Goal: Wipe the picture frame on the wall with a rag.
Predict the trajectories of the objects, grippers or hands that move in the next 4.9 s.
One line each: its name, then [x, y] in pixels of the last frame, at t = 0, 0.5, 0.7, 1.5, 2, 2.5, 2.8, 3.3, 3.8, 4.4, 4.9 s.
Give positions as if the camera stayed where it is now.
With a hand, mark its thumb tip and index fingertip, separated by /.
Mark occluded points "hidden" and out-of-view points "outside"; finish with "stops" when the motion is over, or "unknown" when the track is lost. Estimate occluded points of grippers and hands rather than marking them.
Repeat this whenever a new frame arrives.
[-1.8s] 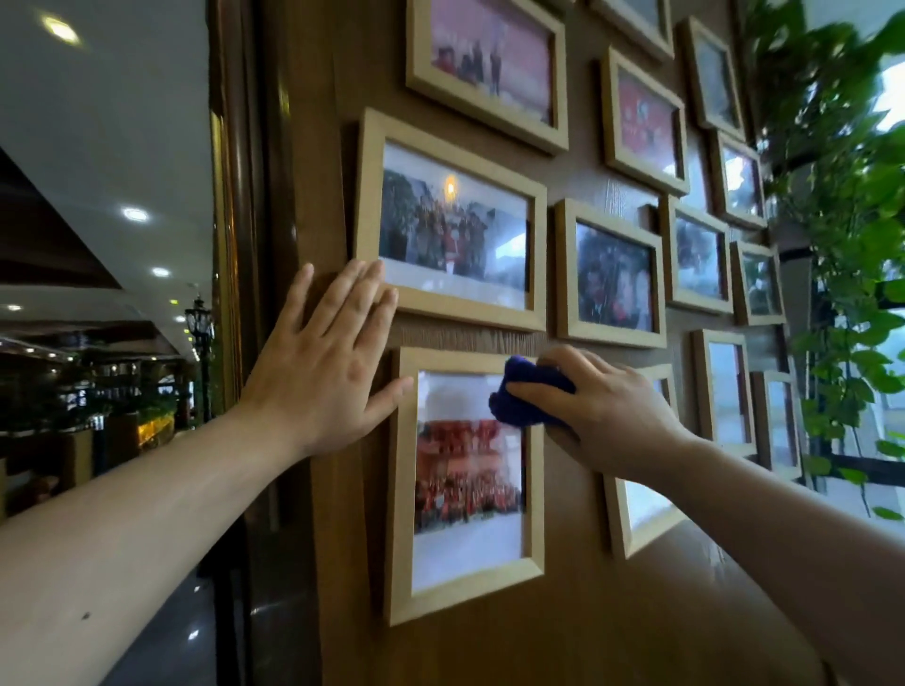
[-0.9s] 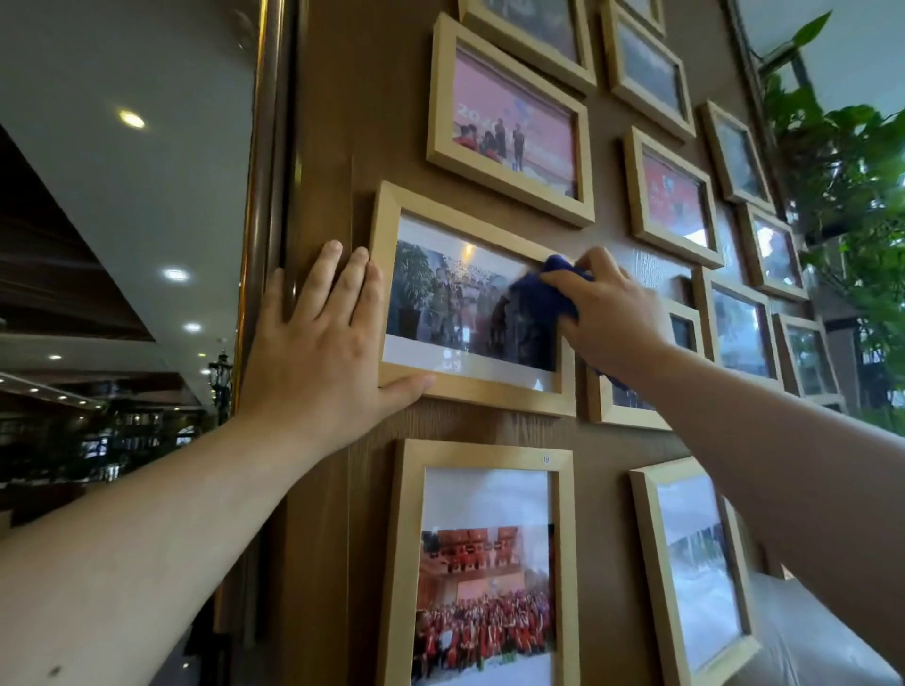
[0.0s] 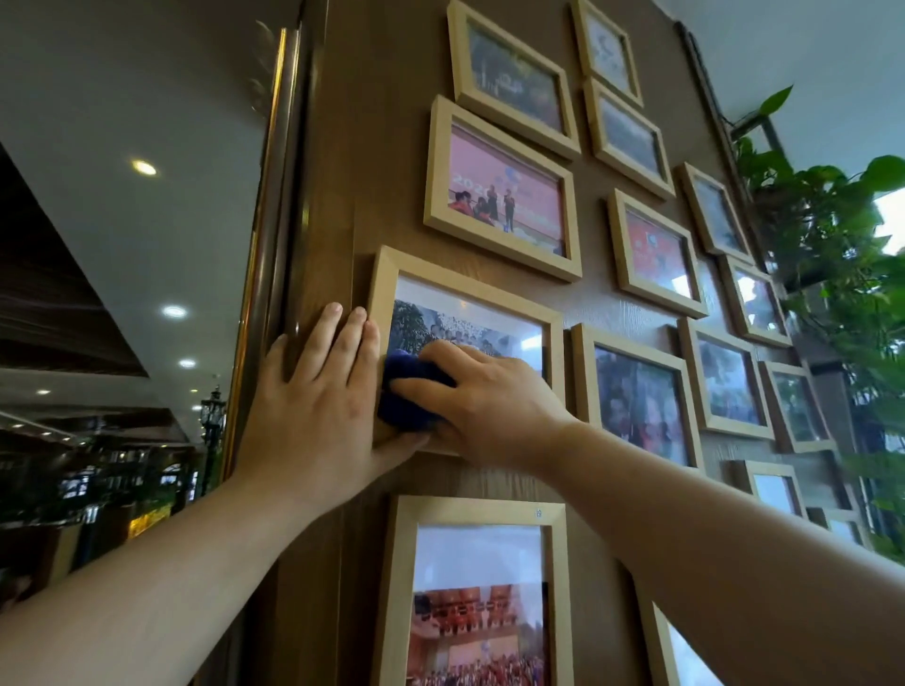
blue rag: [412, 393] [546, 417] [566, 402] [643, 378] [634, 384] [615, 403] [671, 428] [619, 438] [745, 484] [667, 570] [696, 574]
left hand: [432, 421]/[370, 324] [431, 427]/[367, 325] [434, 431]/[386, 331] [642, 453]/[610, 358] [636, 469]/[602, 372] [628, 471]/[598, 376] [626, 471]/[595, 375] [625, 463]/[597, 373] [653, 502]/[640, 425] [669, 593]/[666, 513] [672, 600]/[665, 513]
right hand: [416, 431]/[395, 377] [578, 448]/[540, 407] [592, 434]/[558, 392] [648, 397]/[636, 360] [643, 402]/[632, 366] [624, 418]/[612, 379] [678, 443]/[662, 410] [634, 461]/[615, 422] [742, 493]/[726, 452] [678, 613]/[669, 564] [701, 602]/[695, 558]

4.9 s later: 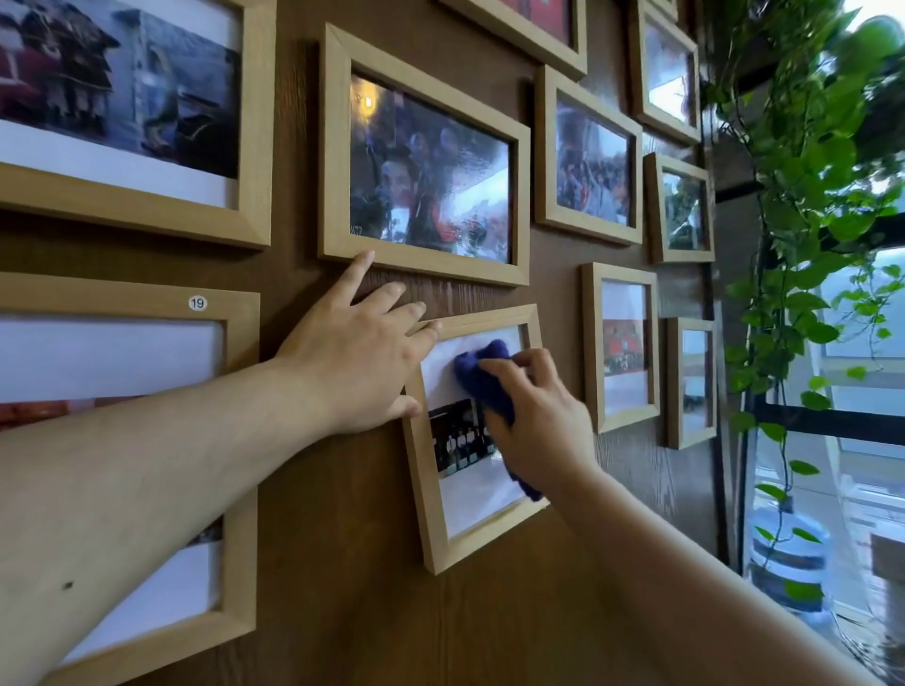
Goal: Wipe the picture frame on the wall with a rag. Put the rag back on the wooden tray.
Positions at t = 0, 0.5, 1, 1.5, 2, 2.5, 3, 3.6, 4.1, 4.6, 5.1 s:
blue rag: [485, 379] [513, 426] [531, 461] [506, 509] [538, 484] [575, 526] outside hidden hidden hidden hidden
left hand: [432, 405]/[446, 313] [433, 406]/[448, 315] [432, 406]/[445, 316] [432, 408]/[444, 319] [431, 404]/[444, 315] [441, 488]/[462, 375] outside unknown
right hand: [485, 407]/[487, 362] [512, 447]/[509, 409] [534, 481]/[530, 450] [513, 538]/[494, 498] [546, 508]/[535, 475] [596, 565]/[572, 510] outside unknown

